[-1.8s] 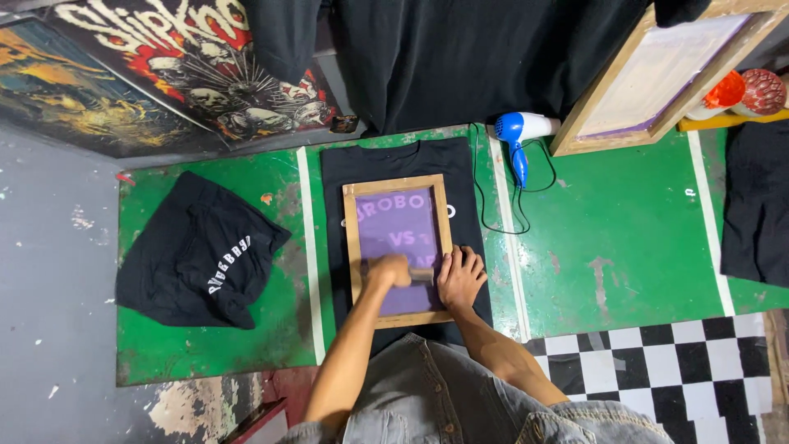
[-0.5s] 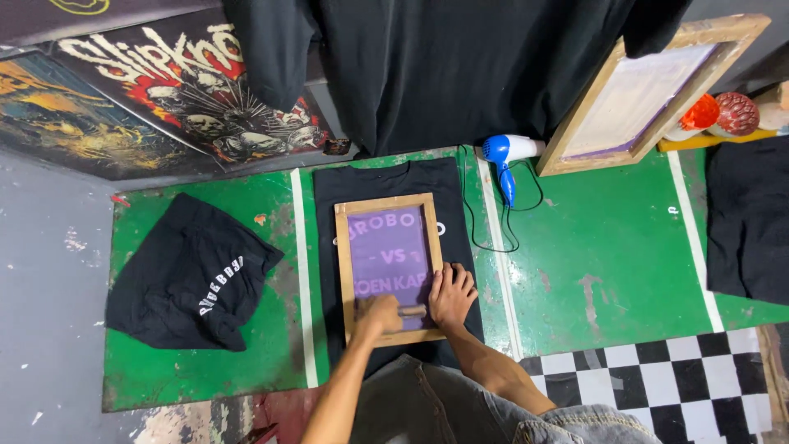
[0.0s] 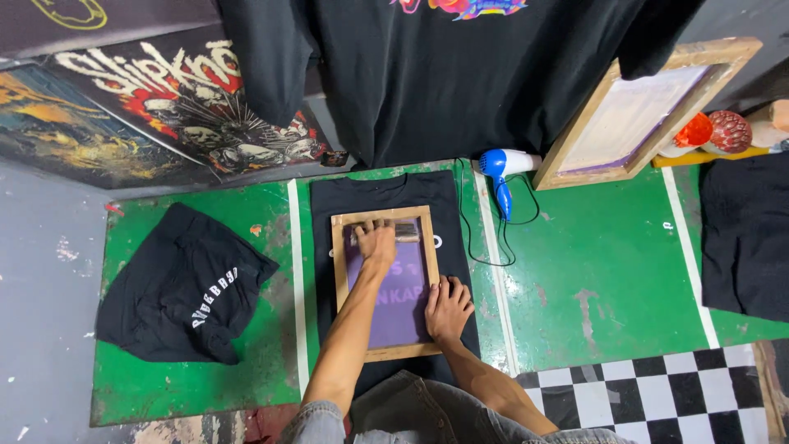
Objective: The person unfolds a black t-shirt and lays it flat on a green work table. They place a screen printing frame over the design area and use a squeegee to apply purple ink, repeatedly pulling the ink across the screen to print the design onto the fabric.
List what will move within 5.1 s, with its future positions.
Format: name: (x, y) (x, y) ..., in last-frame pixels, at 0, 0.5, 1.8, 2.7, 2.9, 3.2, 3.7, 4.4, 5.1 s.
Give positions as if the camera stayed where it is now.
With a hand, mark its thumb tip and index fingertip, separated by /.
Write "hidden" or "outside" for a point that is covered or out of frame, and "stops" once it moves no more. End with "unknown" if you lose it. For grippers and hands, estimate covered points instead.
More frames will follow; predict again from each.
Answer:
squeegee with yellow blade: (386, 233) (382, 249) (382, 249) (382, 249) (382, 249) (382, 249) (382, 249) (382, 249) (387, 242)
left hand: (386, 241)/(389, 220) (381, 315)/(378, 282) (372, 363)/(371, 348) (367, 368)/(365, 344) (363, 363)/(363, 341) (365, 358)/(366, 335) (371, 367)/(373, 349) (382, 339)/(372, 321) (382, 266)/(391, 233)
right hand: (435, 288)/(441, 278) (434, 286)/(440, 275) (435, 357)/(431, 339) (432, 360)/(433, 340) (433, 357)/(434, 341) (426, 362)/(430, 333) (433, 361)/(433, 342) (421, 328)/(436, 314) (438, 297)/(441, 286)

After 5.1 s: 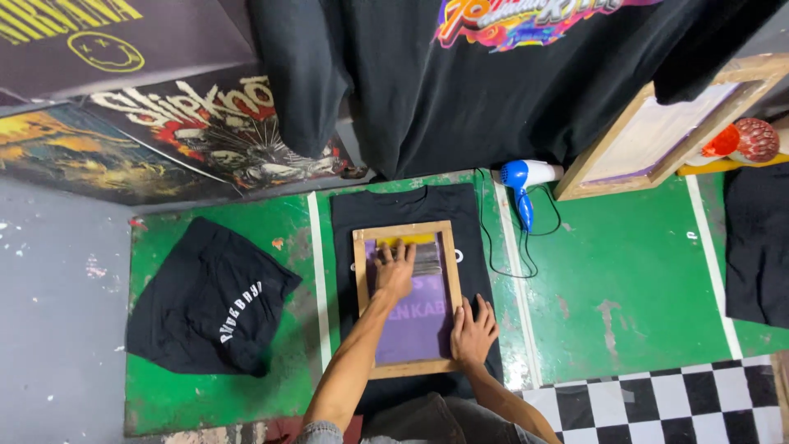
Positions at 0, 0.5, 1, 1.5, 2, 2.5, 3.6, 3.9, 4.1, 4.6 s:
squeegee with yellow blade: (408, 257) (410, 242) (421, 361) (413, 278) (418, 264) (425, 357) (426, 331) (427, 364) (425, 340) (420, 245)
left hand: (402, 279)/(411, 246) (416, 255)/(415, 243) (423, 371)/(426, 343) (419, 289)/(421, 286) (422, 276)/(424, 250) (438, 369)/(432, 345) (428, 336)/(427, 317) (432, 373)/(429, 353) (431, 345)/(428, 335) (422, 252)/(419, 242)

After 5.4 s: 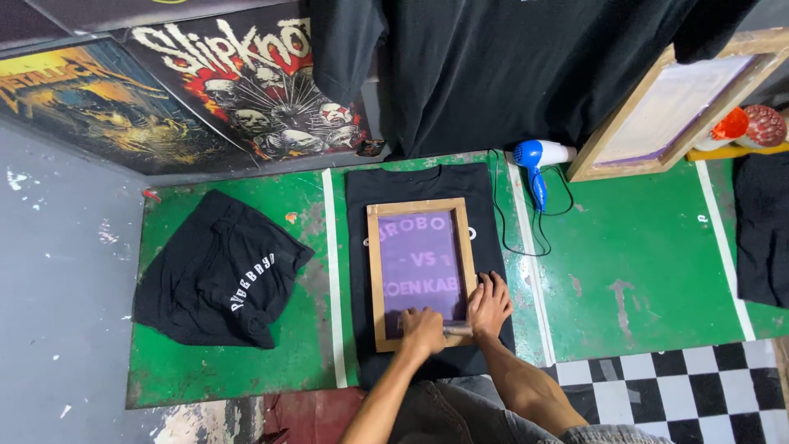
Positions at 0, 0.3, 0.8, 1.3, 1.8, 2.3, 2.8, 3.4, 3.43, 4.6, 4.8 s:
squeegee with yellow blade: (436, 328) (428, 266) (425, 244) (432, 334) (420, 271) (416, 232) stops
left hand: (442, 335)/(438, 323) (434, 277)/(429, 267) (431, 248)/(429, 232) (436, 346)/(434, 323) (423, 281)/(418, 276) (412, 255)/(419, 220) (421, 316)/(420, 290) (417, 353)/(409, 324) (415, 352)/(409, 325) (400, 353)/(405, 337) (398, 350)/(403, 334)
right hand: (482, 286)/(480, 274) (479, 286)/(479, 274) (478, 285)/(478, 274) (478, 285)/(478, 275) (477, 287)/(478, 276) (479, 287)/(480, 275) (480, 286)/(479, 275) (471, 324)/(475, 297) (469, 329)/(471, 302) (469, 348)/(469, 326) (471, 346)/(473, 325)

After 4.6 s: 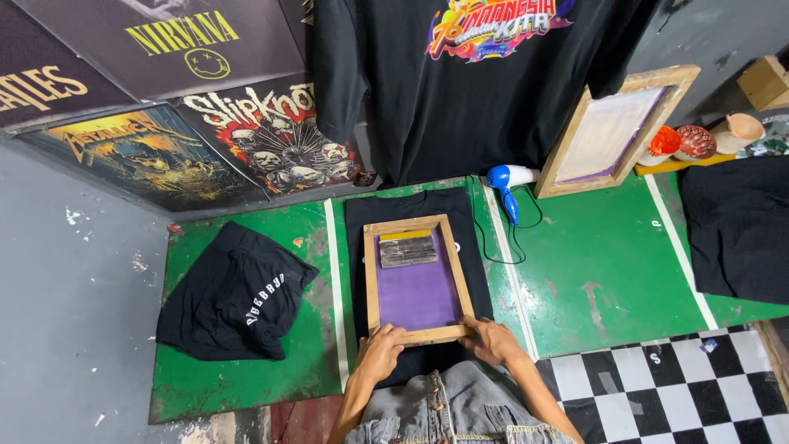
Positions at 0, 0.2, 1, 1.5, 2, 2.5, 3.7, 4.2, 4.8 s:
wooden printing frame with purple mesh: (417, 280) (417, 277) (417, 281) (418, 281) (413, 282) (411, 278) (441, 288) (586, 283) (612, 275)
left hand: (401, 346)/(405, 333) (399, 341)/(403, 326) (401, 340)/(403, 325) (401, 344)/(402, 330) (399, 352)/(398, 340) (400, 334)/(396, 326) (399, 284)/(382, 285) (540, 283)/(520, 287) (562, 277)/(541, 273)
right hand: (462, 340)/(462, 322) (463, 335)/(464, 318) (463, 335)/(462, 319) (463, 338)/(460, 322) (450, 346)/(448, 332) (444, 322)/(450, 323) (472, 279)/(479, 271) (619, 284)/(626, 274) (647, 273)/(654, 269)

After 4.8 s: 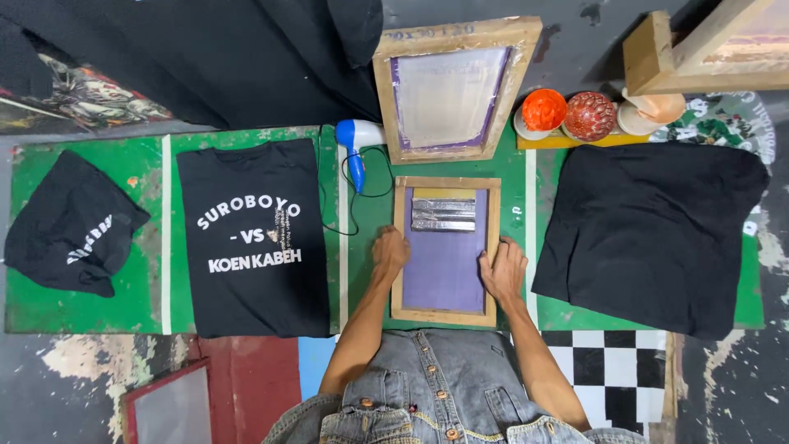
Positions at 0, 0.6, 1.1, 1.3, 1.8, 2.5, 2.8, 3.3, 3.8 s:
blue and white hair dryer: (357, 138) (357, 138) (357, 138) (360, 122) (340, 125) (202, 235) (168, 297) (194, 322) (187, 297)
left hand: (406, 241)/(391, 233) (395, 230)/(379, 226) (330, 188)/(328, 190) (313, 188)/(315, 192) (307, 173)/(309, 174) (220, 244)/(226, 243) (183, 307)/(193, 306) (212, 328)/(215, 336) (200, 304)/(199, 318)
right hand: (482, 254)/(496, 249) (471, 248)/(494, 236) (345, 167)/(375, 158) (336, 162)/(365, 155) (343, 171)/(352, 167) (341, 234)/(332, 244) (366, 289)/(363, 307) (338, 336)/(347, 321) (297, 286)/(304, 279)

